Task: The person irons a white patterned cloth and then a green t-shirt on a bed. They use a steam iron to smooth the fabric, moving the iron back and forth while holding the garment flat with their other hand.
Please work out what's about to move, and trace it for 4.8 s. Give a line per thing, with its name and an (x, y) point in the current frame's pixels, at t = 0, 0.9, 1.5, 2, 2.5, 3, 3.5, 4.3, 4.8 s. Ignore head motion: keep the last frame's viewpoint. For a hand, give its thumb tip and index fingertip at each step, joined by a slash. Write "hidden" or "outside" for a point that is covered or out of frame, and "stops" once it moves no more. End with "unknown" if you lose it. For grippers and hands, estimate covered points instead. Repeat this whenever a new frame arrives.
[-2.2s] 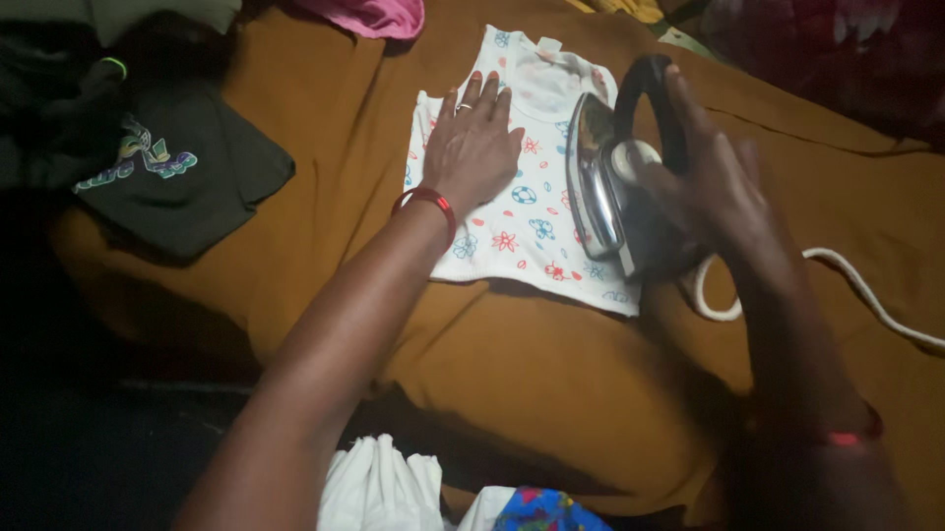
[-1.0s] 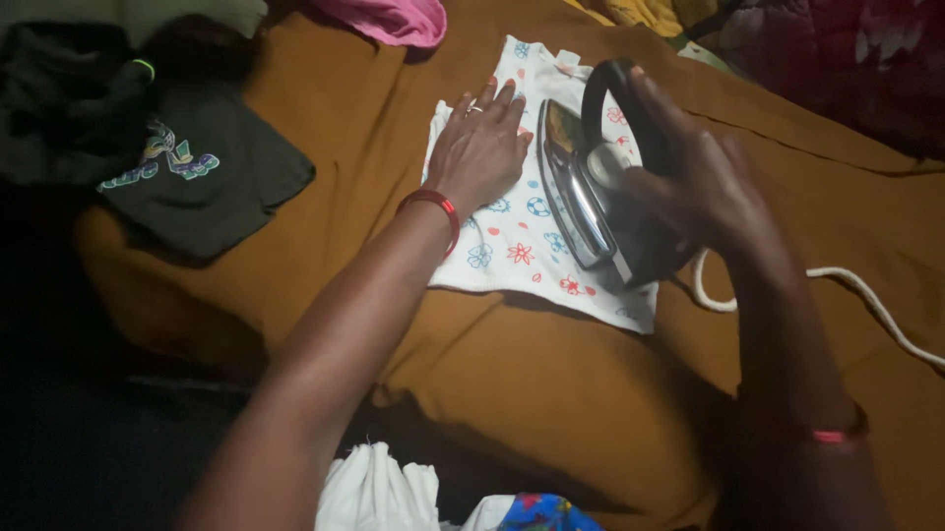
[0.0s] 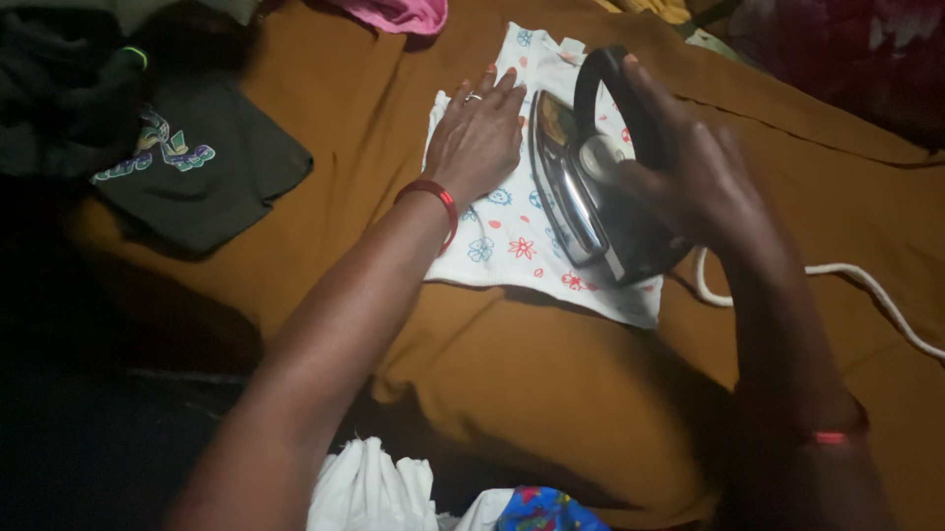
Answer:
black and chrome iron: (598, 177) (589, 160) (639, 214) (640, 186) (653, 184) (650, 145) (652, 164) (646, 182) (617, 197)
right hand: (601, 176)/(637, 59) (614, 154)/(636, 39) (659, 204)/(708, 97) (653, 170)/(699, 73) (672, 173)/(729, 87) (671, 140)/(715, 32) (667, 152)/(720, 60) (662, 186)/(707, 83) (646, 196)/(658, 89)

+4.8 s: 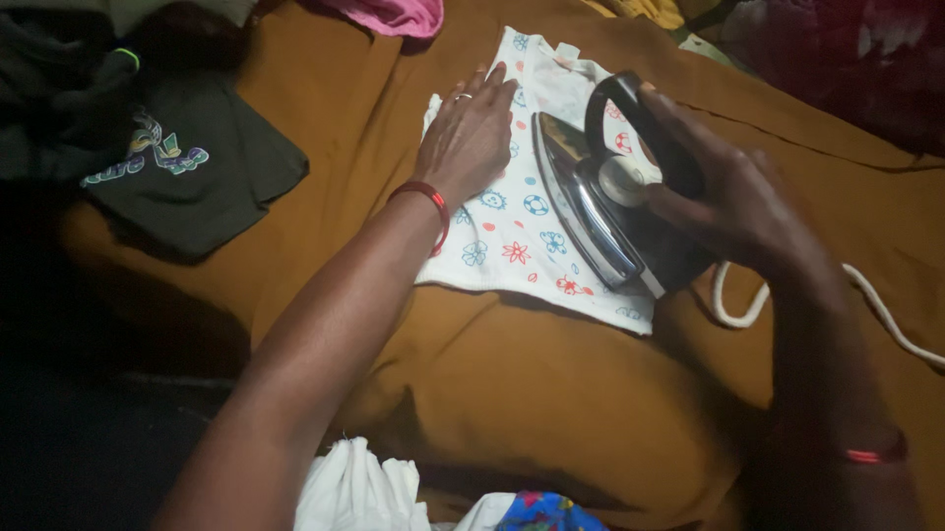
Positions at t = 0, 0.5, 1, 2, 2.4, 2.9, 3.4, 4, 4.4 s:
black and chrome iron: (617, 199) (586, 155) (594, 194) (580, 212) (568, 183) (595, 209) (621, 202) (629, 184) (643, 199)
white patterned vest: (532, 195) (526, 200) (515, 197) (507, 214) (505, 217) (518, 201) (537, 195) stops
left hand: (505, 117)/(508, 83) (499, 118)/(502, 82) (492, 120)/(499, 79) (488, 115)/(490, 71) (485, 106)/(486, 66) (474, 108)/(485, 72) stops
right hand: (646, 198)/(657, 90) (610, 154)/(624, 36) (600, 191)/(632, 86) (596, 216)/(611, 102) (576, 184)/(598, 65) (603, 205)/(640, 101) (647, 204)/(688, 96) (642, 175)/(691, 77) (656, 187)/(716, 87)

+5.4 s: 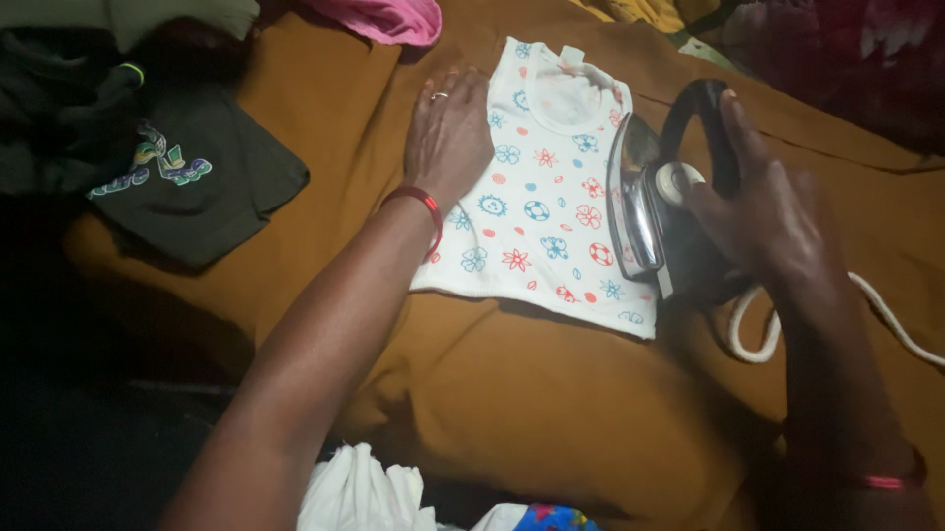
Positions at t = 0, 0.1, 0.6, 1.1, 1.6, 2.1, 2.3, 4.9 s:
black and chrome iron: (672, 199) (669, 194) (664, 152) (648, 213) (597, 211) (628, 219) (681, 218) (785, 236)
white patterned vest: (536, 199) (536, 199) (538, 199) (535, 201) (516, 206) (533, 201) (532, 201) hidden
green and white t-shirt: (130, 18) (130, 18) (130, 18) (130, 18) (130, 18) (130, 18) (130, 18) (534, 161)
right hand: (689, 190)/(743, 104) (693, 193)/(737, 90) (683, 149)/(728, 52) (668, 220)/(699, 113) (623, 219)/(634, 113) (643, 223)/(676, 122) (714, 223)/(745, 127) (802, 172)/(841, 119)

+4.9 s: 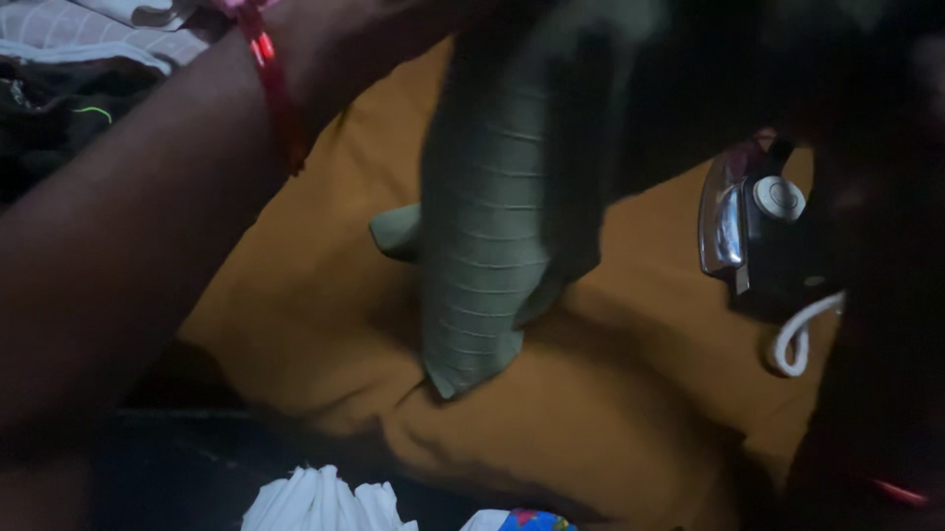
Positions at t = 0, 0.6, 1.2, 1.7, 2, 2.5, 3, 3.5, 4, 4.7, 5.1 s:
black and chrome iron: (771, 221) (771, 221) (771, 221) (775, 245) (818, 264) (608, 265) (607, 244) (603, 242) (586, 231) (651, 226) (647, 174)
green and white t-shirt: (517, 177) (581, 151) (548, 240) (544, 253) (516, 266) (504, 288) (501, 283) (496, 276) (504, 283) stops
right hand: (791, 170)/(825, 115) (820, 200)/(861, 144) (817, 235)/(861, 180) (779, 229)/(841, 163) (812, 247)/(850, 163) (631, 259)/(666, 150) (627, 230)/(673, 133) (629, 237)/(672, 133) (605, 232)/(630, 127) (678, 215)/(738, 126) (669, 159)/(712, 68)

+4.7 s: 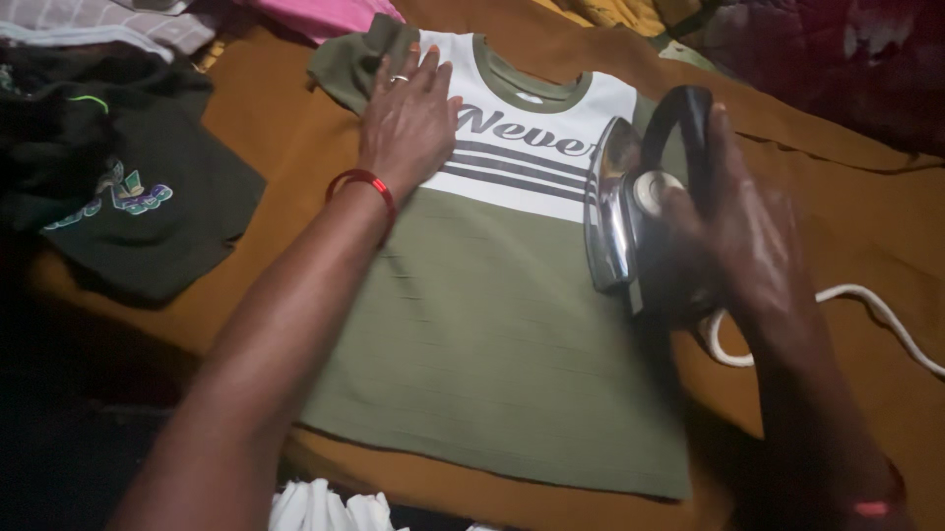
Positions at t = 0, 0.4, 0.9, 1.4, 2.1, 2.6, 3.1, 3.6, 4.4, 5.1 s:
black and chrome iron: (650, 209) (646, 158) (631, 223) (577, 266) (533, 162) (586, 203) (634, 188) (641, 180) (613, 201) (609, 219)
left hand: (457, 102)/(444, 63) (458, 103)/(443, 64) (454, 103)/(444, 67) (441, 106)/(443, 79) (436, 98)/(441, 66) (437, 100)/(438, 72) (442, 101)/(437, 76) (499, 121)/(476, 79) (484, 111)/(462, 73) (483, 113)/(461, 76)
right hand: (675, 201)/(736, 114) (667, 146)/(712, 55) (651, 217)/(681, 123) (598, 270)/(599, 159) (544, 158)/(562, 48) (608, 184)/(636, 85) (653, 165)/(709, 78) (652, 158)/(720, 74) (630, 190)/(660, 81) (619, 202)/(665, 109)

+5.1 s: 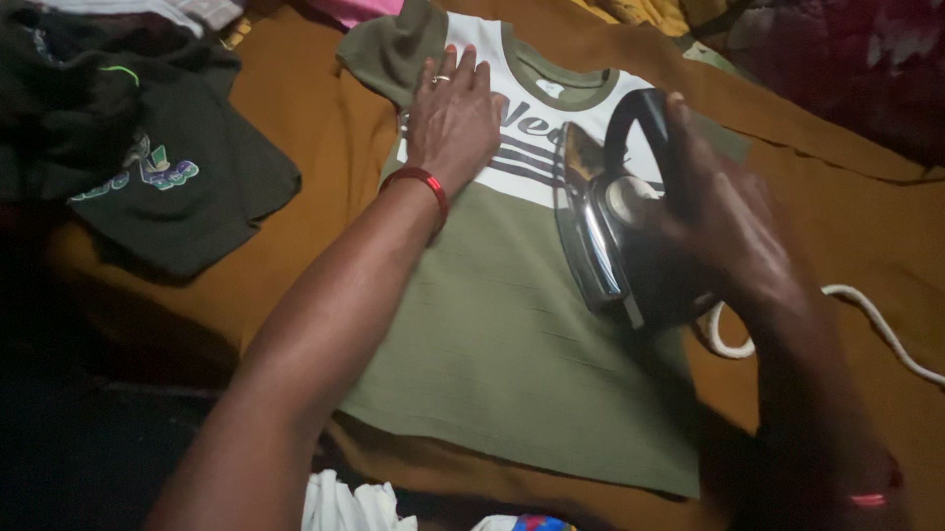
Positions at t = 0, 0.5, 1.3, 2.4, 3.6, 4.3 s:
black and chrome iron: (625, 215) (657, 186) (634, 227) (557, 148) (666, 178) (733, 188)
left hand: (501, 102)/(480, 64) (498, 103)/(478, 67) (489, 99)/(477, 67) (460, 88)/(462, 55) (517, 119)/(515, 85) (509, 112)/(503, 74)
right hand: (637, 199)/(688, 106) (672, 171)/(744, 72) (657, 237)/(690, 126) (565, 137)/(575, 5) (677, 166)/(754, 55) (765, 185)/(842, 96)

